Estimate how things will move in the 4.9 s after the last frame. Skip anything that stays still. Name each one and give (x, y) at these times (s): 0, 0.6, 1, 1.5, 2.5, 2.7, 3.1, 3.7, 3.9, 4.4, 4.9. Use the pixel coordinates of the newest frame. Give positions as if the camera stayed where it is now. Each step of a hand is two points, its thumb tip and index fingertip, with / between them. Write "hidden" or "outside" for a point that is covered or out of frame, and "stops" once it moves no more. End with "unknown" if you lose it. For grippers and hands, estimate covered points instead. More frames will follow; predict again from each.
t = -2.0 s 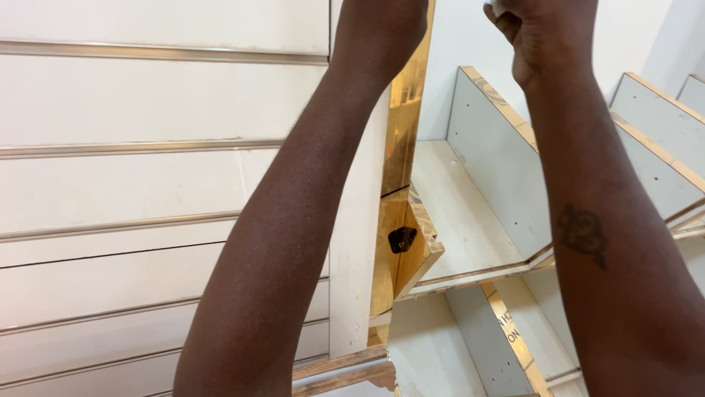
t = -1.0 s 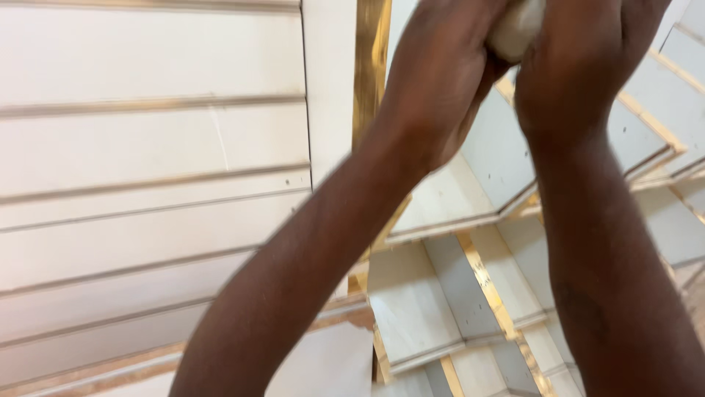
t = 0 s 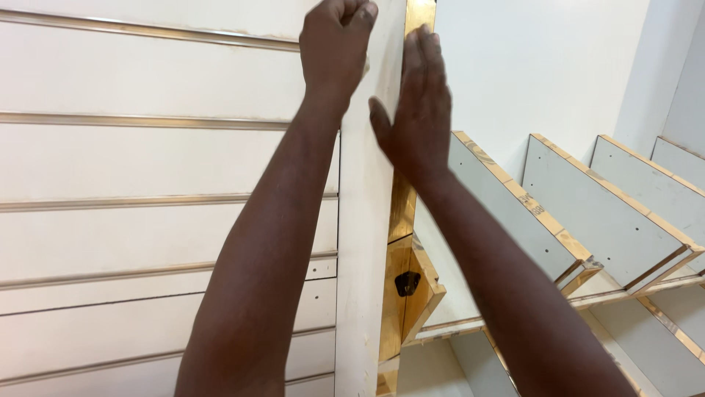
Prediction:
crumpled ball of white tape: hidden (375, 25) hidden hidden hidden (355, 19) (394, 74) (402, 151) (377, 223) outside outside
left hand: (369, 7)/(368, 16) outside/(362, 3) unknown
right hand: (376, 101)/(413, 42) (401, 95)/(404, 49) (394, 86)/(407, 53) (414, 26)/(417, 38) (440, 23)/(434, 24) (464, 36)/(453, 33) (533, 63)/(519, 51) (439, 202)/(446, 145) (411, 283)/(420, 213) outside outside

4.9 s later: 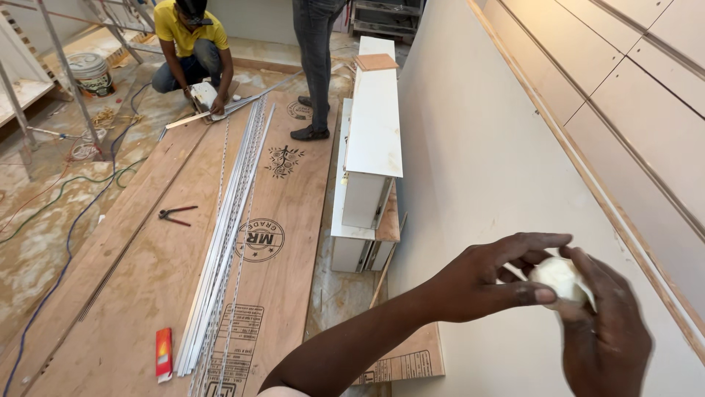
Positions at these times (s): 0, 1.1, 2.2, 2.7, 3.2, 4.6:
crumpled ball of white tape: (556, 281) (565, 345) outside outside outside outside
left hand: (554, 297)/(563, 240) (562, 371)/(586, 318) outside outside outside outside
right hand: (553, 297)/(578, 259) (594, 370)/(578, 330) outside outside outside outside

